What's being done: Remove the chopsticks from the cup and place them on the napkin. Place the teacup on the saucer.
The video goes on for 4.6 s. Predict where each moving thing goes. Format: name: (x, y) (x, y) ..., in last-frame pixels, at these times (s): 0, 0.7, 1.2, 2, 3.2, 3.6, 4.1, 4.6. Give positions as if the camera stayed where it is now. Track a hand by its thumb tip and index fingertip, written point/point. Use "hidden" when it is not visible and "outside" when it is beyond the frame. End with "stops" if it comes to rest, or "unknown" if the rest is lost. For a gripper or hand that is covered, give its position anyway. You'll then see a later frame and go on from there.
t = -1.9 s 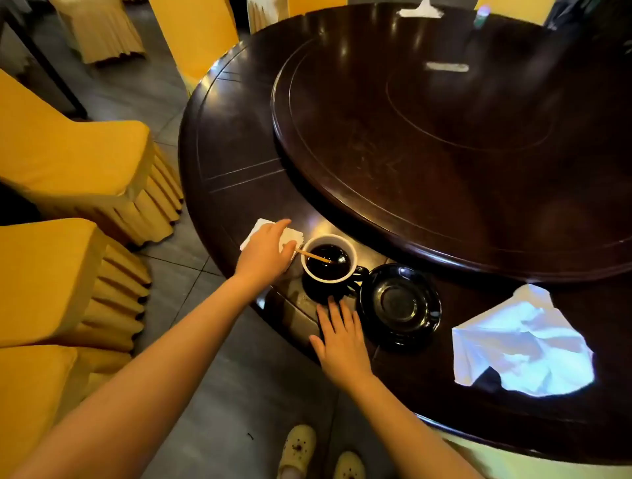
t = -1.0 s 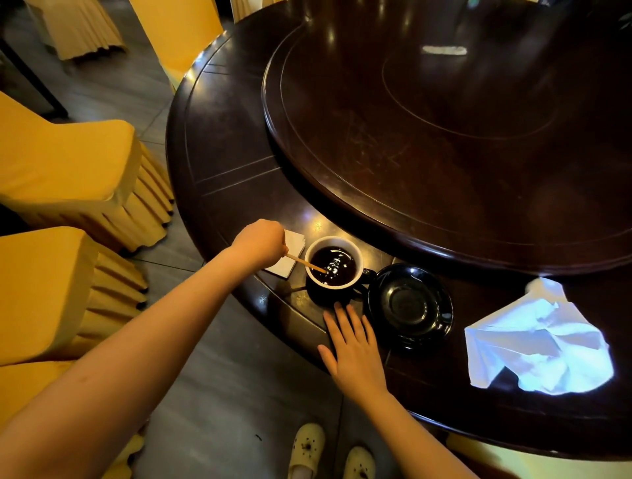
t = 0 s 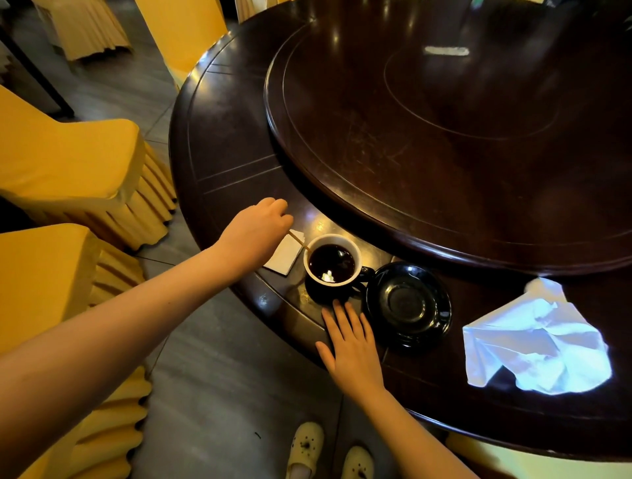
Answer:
thin wooden stir stick: (294, 237) (280, 237) (272, 255) (275, 269) stops
black teacup with white interior: (333, 267) (333, 267) (333, 267) (333, 267) (332, 265) (374, 259) (414, 293) (416, 300)
left hand: (277, 230)/(284, 223) (258, 230)/(261, 224) (255, 271)/(254, 270) (311, 315)/(299, 297) (316, 315)/(296, 295) (316, 315)/(296, 294) stops
right hand: (319, 341)/(327, 311) (319, 340)/(327, 310) (319, 342)/(326, 312) (327, 333)/(324, 304) (359, 275)/(356, 273) (405, 278)/(399, 269) (443, 313)/(442, 310) (444, 320)/(442, 318)

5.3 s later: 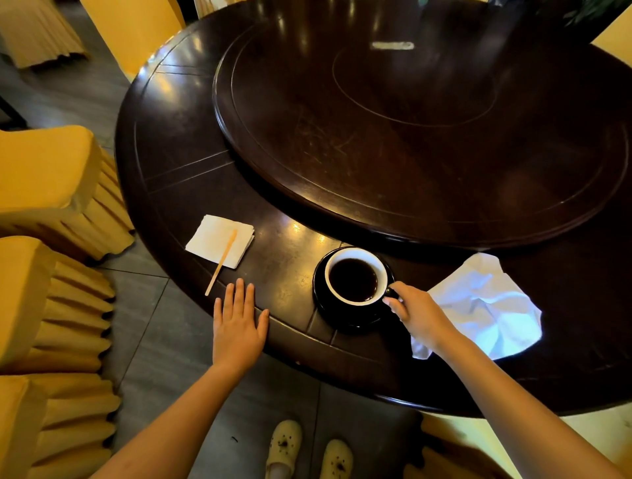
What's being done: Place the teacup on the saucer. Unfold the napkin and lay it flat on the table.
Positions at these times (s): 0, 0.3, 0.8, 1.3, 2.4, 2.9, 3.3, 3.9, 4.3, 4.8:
white cloth napkin: (483, 307) (483, 307) (483, 307) (489, 336) outside outside outside outside outside outside
left hand: (264, 309)/(246, 285) (264, 309)/(246, 285) (307, 341)/(301, 335) (448, 346)/(447, 315) outside outside outside outside outside outside
right hand: (384, 296)/(383, 296) (384, 298)/(382, 294) (471, 312)/(465, 294) (461, 378)/(460, 367) outside outside outside unknown

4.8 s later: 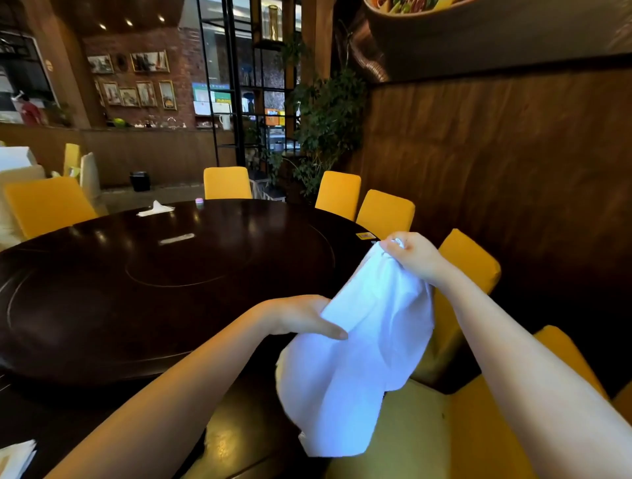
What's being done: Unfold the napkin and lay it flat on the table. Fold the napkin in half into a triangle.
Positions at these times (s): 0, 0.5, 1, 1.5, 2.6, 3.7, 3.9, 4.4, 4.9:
white cloth napkin: (355, 346) (400, 352) (323, 363) (312, 339) (309, 338) (314, 346) (314, 347) (295, 348) (276, 336)
left hand: (347, 337)/(354, 325) (399, 319)/(412, 314) (271, 318)/(266, 325) (244, 297)/(241, 298) (316, 383)/(310, 365) (311, 408)/(296, 394) (309, 409)/(295, 395) (304, 404)/(292, 396) (289, 425)/(276, 440)
right hand: (380, 240)/(386, 256) (403, 260)/(413, 275) (348, 272)/(358, 282) (328, 264)/(333, 269) (370, 327)/(374, 318) (392, 351)/(408, 360) (396, 348)/(407, 350) (332, 304)/(330, 304) (257, 291)/(251, 290)

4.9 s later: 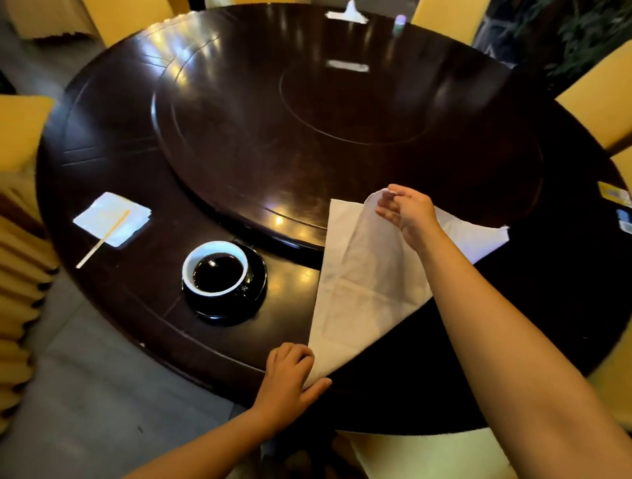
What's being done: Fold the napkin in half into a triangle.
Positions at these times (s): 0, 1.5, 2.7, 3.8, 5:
white cloth napkin: (380, 272) (384, 268) (401, 317) (420, 336) (424, 335)
left hand: (331, 377)/(313, 373) (321, 389)/(316, 376) (341, 288)/(342, 280) (342, 320)/(345, 313) (334, 329)/(335, 327)
right hand: (395, 198)/(388, 190) (399, 326)/(393, 314) (431, 375)/(433, 371) (480, 365)/(483, 369) (348, 342)/(355, 341)

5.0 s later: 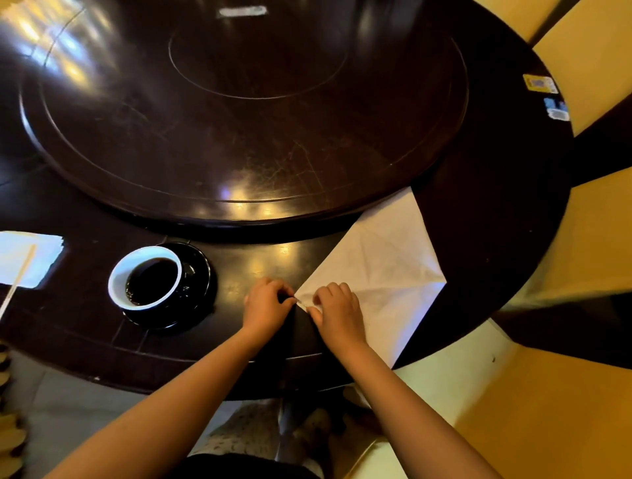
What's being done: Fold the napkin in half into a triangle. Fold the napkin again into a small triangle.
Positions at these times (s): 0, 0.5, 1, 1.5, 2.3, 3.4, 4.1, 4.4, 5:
white cloth napkin: (381, 277) (381, 277) (381, 278) (383, 272) (382, 276) (401, 287) (398, 295) (392, 299) (393, 314)
left hand: (295, 298)/(294, 296) (295, 296)/(293, 294) (288, 292)/(290, 285) (337, 314)/(332, 290) (337, 314)/(332, 289) (399, 338)/(399, 302) (420, 266)/(429, 245) (432, 243)/(444, 234) (420, 284)/(437, 283)
right hand: (311, 306)/(317, 303) (317, 315)/(318, 314) (308, 316)/(313, 315) (357, 306)/(370, 282) (390, 330)/(409, 311) (396, 305)/(412, 281) (473, 299)/(468, 299) (462, 303)/(463, 295) (462, 305)/(466, 297)

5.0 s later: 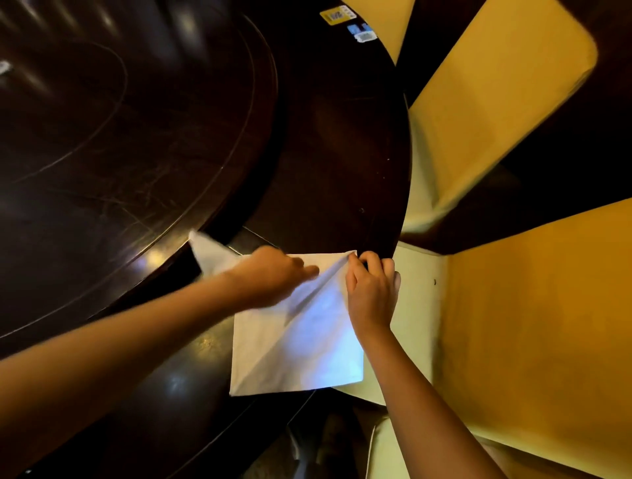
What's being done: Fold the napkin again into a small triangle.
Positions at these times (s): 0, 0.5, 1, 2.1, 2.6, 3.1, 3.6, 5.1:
white cloth napkin: (296, 321) (299, 321) (300, 313) (280, 321) (289, 323) (288, 323) (287, 320) (287, 316)
left hand: (300, 279)/(319, 265) (257, 273)/(255, 253) (238, 265)/(236, 261) (281, 341)/(271, 313) (304, 381)/(291, 341) (306, 382)/(292, 342) (304, 380)/(291, 341) (212, 327)/(204, 331)
right hand: (358, 268)/(358, 258) (364, 259)/(361, 252) (340, 228)/(341, 229) (269, 308)/(267, 284) (278, 227)/(288, 200) (272, 244)/(277, 214) (296, 271)/(301, 242) (370, 289)/(371, 288)

